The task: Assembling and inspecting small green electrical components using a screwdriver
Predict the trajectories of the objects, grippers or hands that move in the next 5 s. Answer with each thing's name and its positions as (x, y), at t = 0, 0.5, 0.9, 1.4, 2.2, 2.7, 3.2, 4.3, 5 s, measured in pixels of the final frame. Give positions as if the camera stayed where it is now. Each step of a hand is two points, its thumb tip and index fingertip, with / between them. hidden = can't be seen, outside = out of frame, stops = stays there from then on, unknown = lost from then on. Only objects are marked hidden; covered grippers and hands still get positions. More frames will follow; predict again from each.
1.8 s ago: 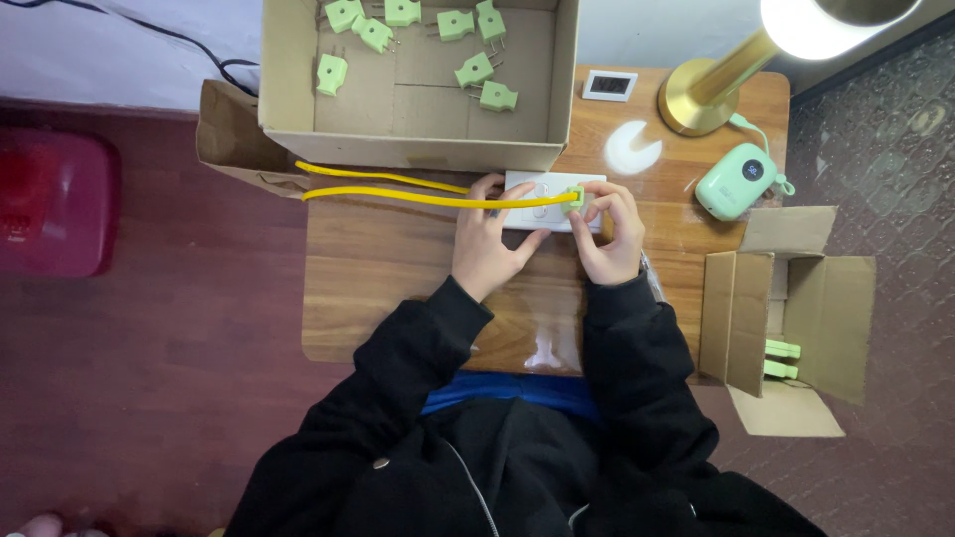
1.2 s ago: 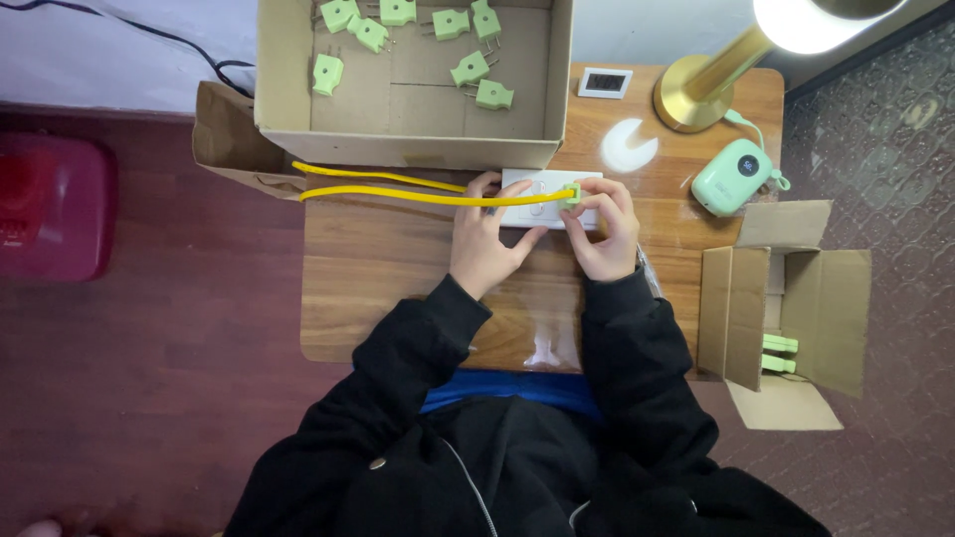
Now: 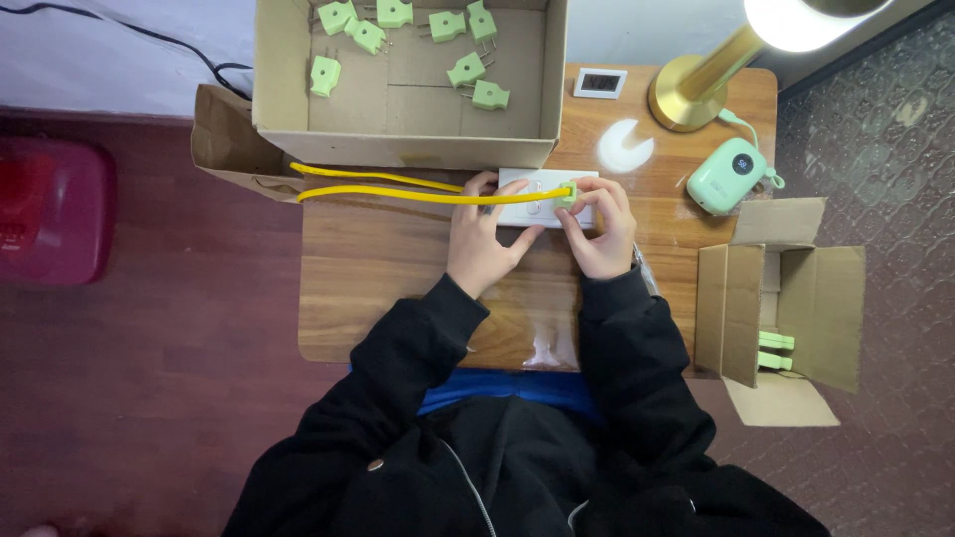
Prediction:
right hand: (560, 206)/(578, 215) (559, 206)/(578, 214) (559, 206)/(578, 215) (559, 206)/(578, 215) (559, 206)/(580, 215) (559, 205)/(583, 193) (558, 205)/(572, 181) stops

